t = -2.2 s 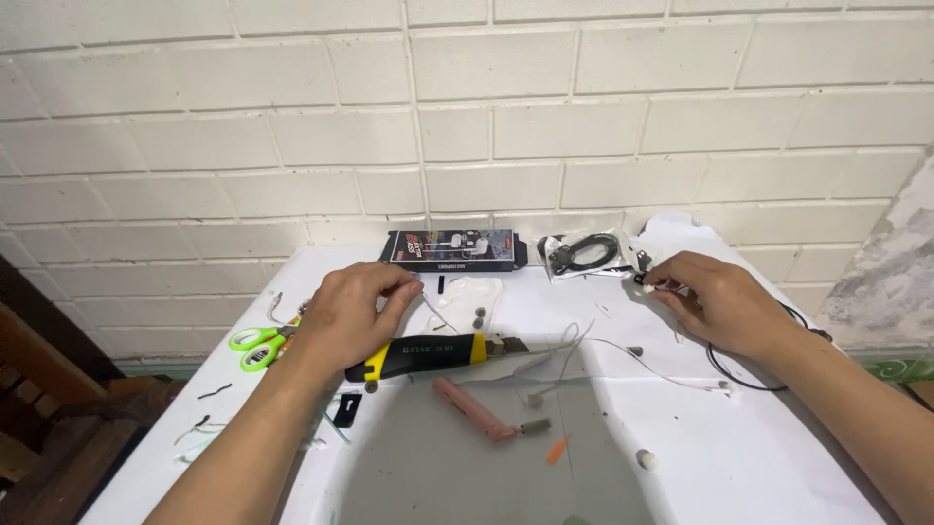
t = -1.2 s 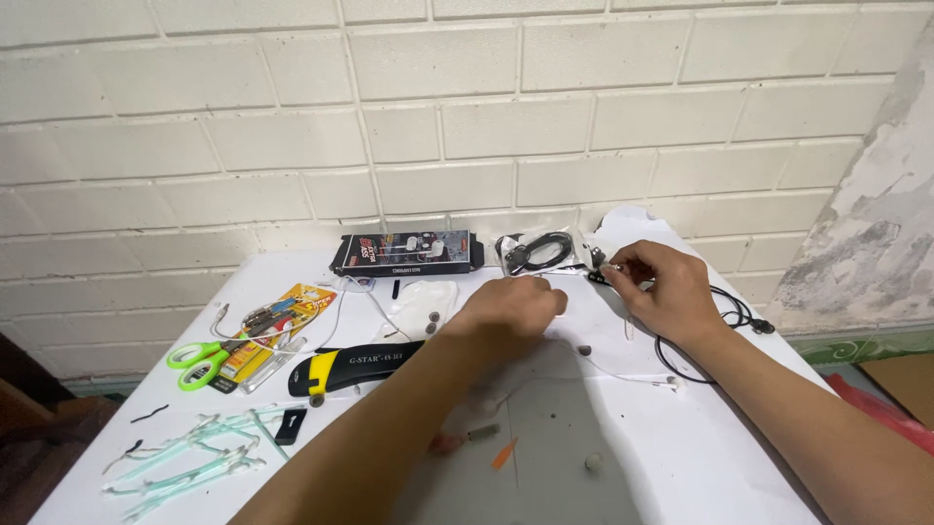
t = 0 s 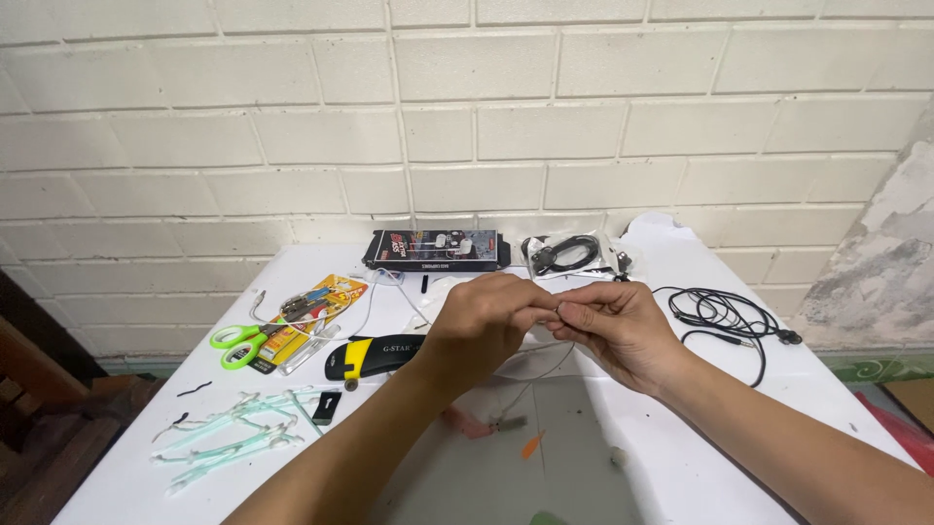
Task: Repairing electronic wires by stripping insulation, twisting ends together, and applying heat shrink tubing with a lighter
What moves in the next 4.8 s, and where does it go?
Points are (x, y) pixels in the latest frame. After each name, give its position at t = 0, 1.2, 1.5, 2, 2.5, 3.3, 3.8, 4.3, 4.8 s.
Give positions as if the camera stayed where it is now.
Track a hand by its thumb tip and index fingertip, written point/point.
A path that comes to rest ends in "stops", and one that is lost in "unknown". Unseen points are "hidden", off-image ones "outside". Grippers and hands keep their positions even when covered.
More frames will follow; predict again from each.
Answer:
white wired earphones: (546, 343) (556, 323) (552, 338) (551, 341) (549, 338) (549, 320) (551, 340) (553, 330) (555, 330)
left hand: (552, 301)/(554, 315) (547, 314)/(555, 304) (547, 306)/(568, 306) (567, 324)/(563, 319) (559, 308)/(549, 318) (562, 329)/(551, 309) (550, 308)/(545, 317) (550, 296)/(548, 310) (552, 304)/(554, 303)

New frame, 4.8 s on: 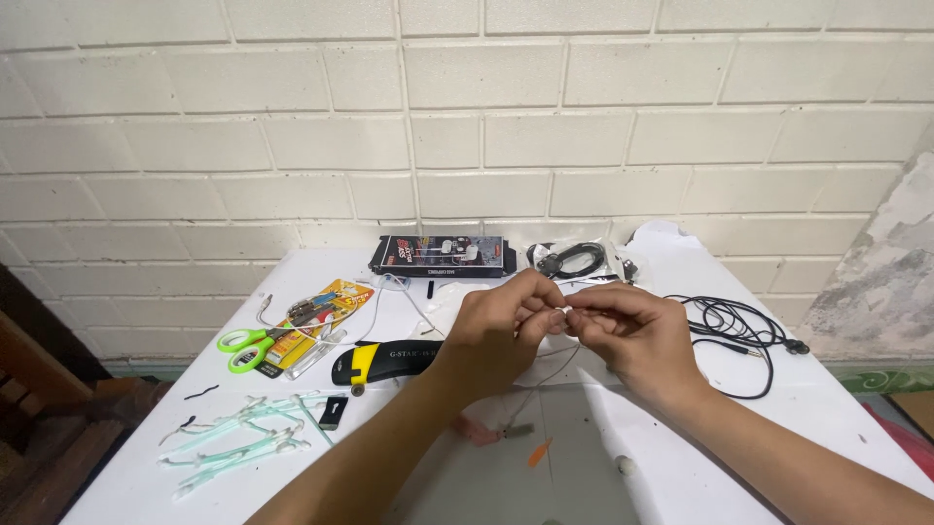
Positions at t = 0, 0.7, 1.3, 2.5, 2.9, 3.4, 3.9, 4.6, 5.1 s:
white wired earphones: (560, 338) (555, 330) (562, 344) (558, 348) (560, 350) (562, 349) (562, 351) (561, 338) (566, 357)
left hand: (559, 312)/(560, 311) (558, 330)/(557, 311) (562, 317)/(559, 324) (556, 320)/(556, 322) (565, 326)/(553, 332) (551, 331)/(564, 333) (554, 329)/(563, 334) (566, 347)/(590, 322) (559, 337)/(564, 331)

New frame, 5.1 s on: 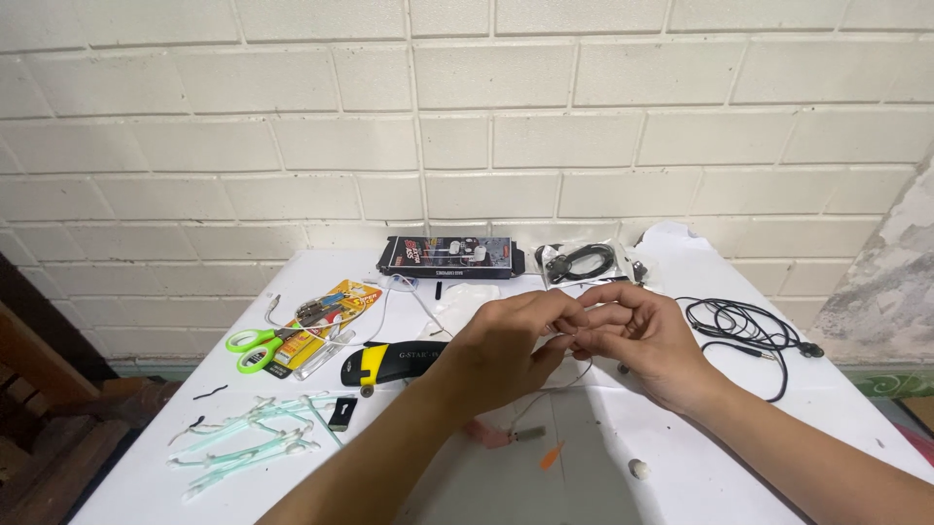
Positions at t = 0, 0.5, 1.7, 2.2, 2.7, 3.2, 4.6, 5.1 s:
left hand: (568, 338)/(574, 332) (567, 349)/(563, 345) (558, 350)/(562, 349) (562, 344)/(546, 353) (563, 344)/(565, 344) (574, 351)/(579, 347) (570, 328)/(559, 346) (564, 319)/(555, 340)
right hand: (573, 342)/(574, 302) (577, 350)/(575, 309) (579, 351)/(576, 311) (577, 353)/(572, 313) (580, 347)/(575, 308) (579, 351)/(570, 314) (582, 337)/(571, 322) (582, 340)/(571, 325)

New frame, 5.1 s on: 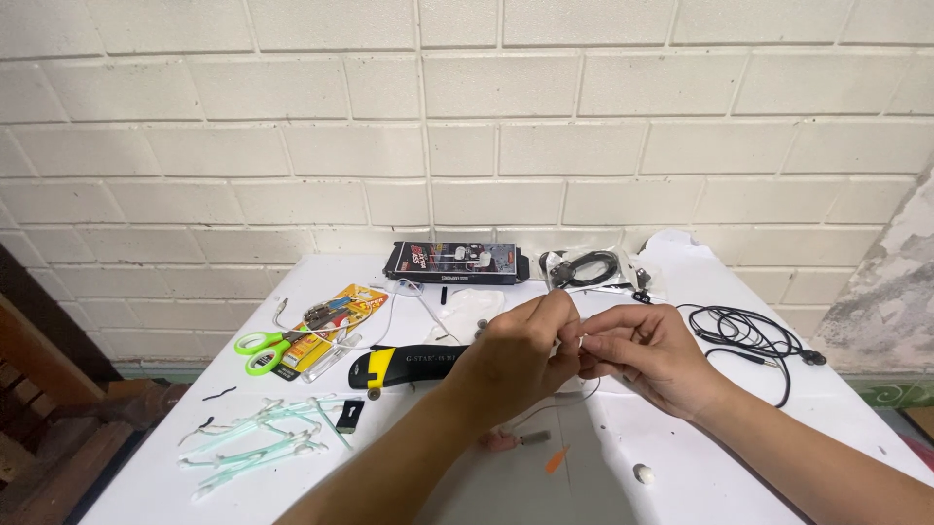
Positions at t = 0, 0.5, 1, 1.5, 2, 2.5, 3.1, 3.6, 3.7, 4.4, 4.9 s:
pink folding razor knife: (499, 440) (499, 440) (499, 440) (499, 440) (499, 440) (491, 430) (504, 353) (517, 333) (517, 333) (516, 335) (522, 342)
left hand: (568, 325)/(559, 345) (567, 360)/(562, 347) (583, 356)/(586, 331) (581, 342)/(581, 337) (542, 329)/(546, 320) (482, 465)/(504, 433) (517, 342)/(529, 344) (529, 339)/(537, 331) (529, 340)/(537, 331) (533, 337)/(542, 328) (543, 341)/(552, 335)
right hand: (585, 346)/(574, 331) (581, 351)/(570, 336) (587, 347)/(578, 328) (584, 347)/(573, 331) (591, 339)/(584, 323) (599, 351)/(584, 337) (583, 367)/(575, 350) (577, 355)/(565, 339) (576, 354)/(564, 338) (575, 358)/(561, 340) (577, 366)/(566, 342)

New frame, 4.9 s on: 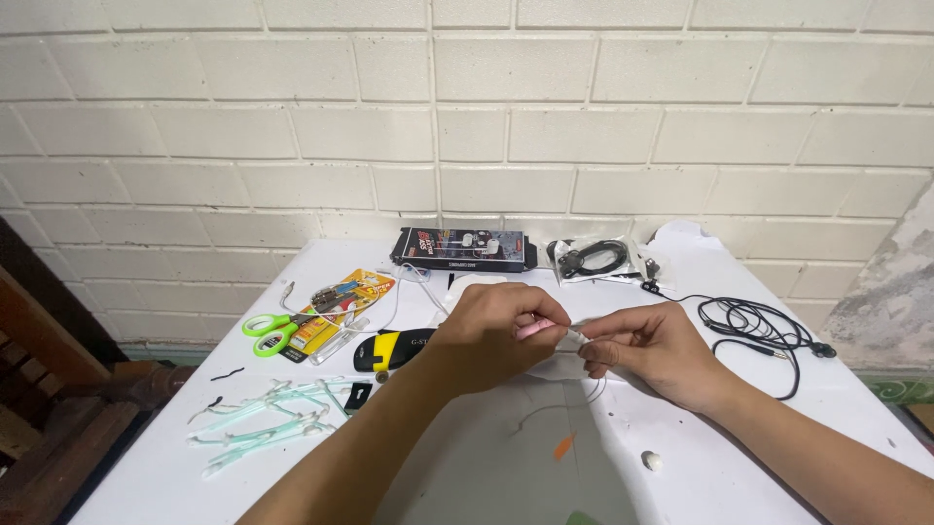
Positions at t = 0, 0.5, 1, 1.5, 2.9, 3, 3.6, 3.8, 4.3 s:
left hand: (554, 329)/(563, 323) (544, 333)/(552, 325) (553, 331)/(564, 321) (566, 343)/(578, 336) (559, 335)/(560, 338) stops
right hand: (586, 355)/(576, 331) (580, 357)/(568, 332) (584, 356)/(569, 339) (581, 357)/(567, 352) (583, 360)/(569, 335) stops

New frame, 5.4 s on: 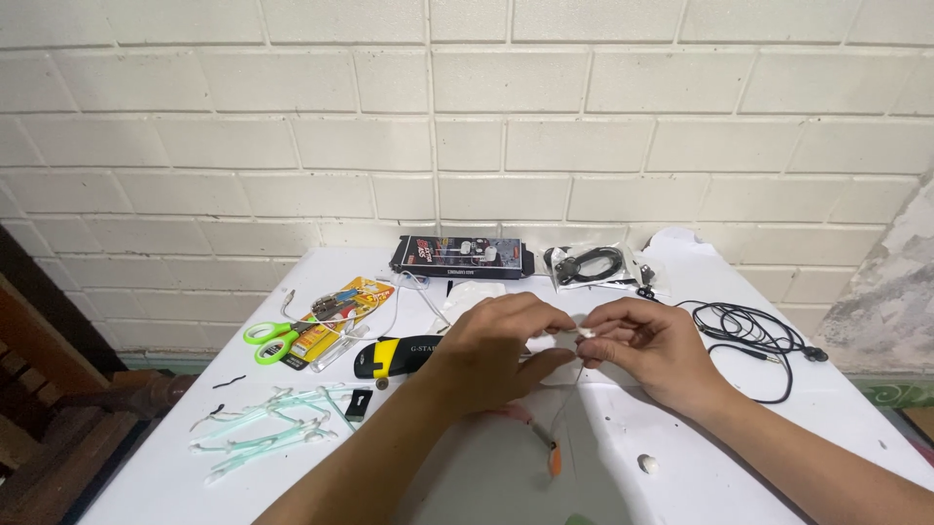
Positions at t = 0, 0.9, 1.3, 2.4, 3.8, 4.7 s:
pink folding razor knife: (517, 414) (517, 414) (517, 414) (517, 414) (517, 414) (528, 379)
left hand: (564, 348)/(572, 330) (567, 363)/(581, 329) (572, 379)/(589, 331) (580, 377)/(601, 324) (577, 372)/(591, 321) (544, 388)/(541, 384)
right hand: (585, 348)/(585, 321) (586, 349)/(593, 327) (585, 347)/(598, 342) (587, 343)/(599, 333) (586, 329)/(594, 322) (587, 321)/(590, 304)

